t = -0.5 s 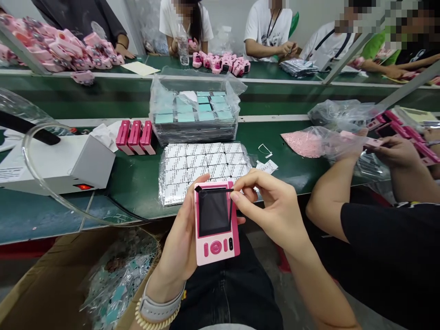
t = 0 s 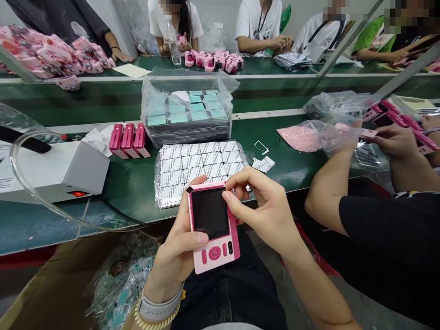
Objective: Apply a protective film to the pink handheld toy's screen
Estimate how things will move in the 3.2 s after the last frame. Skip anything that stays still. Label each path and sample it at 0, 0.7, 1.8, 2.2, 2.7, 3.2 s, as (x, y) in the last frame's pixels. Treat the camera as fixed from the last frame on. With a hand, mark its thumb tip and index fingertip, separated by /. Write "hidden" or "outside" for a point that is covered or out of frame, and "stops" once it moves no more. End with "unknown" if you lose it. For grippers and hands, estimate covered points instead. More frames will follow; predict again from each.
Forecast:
pink handheld toy: (213, 226) (214, 228) (213, 229) (200, 220) (199, 212) (197, 210)
thin black screen film frame: (210, 214) (211, 214) (209, 216) (196, 212) (196, 205) (193, 203)
left hand: (211, 230)/(201, 179) (211, 232)/(203, 180) (207, 230)/(203, 181) (185, 195)/(190, 185) (182, 184)/(191, 183) (178, 184)/(190, 185)
right hand: (227, 193)/(228, 197) (223, 195)/(225, 192) (234, 193)/(238, 175) (208, 216)/(213, 186) (200, 218)/(207, 195) (200, 212)/(208, 195)

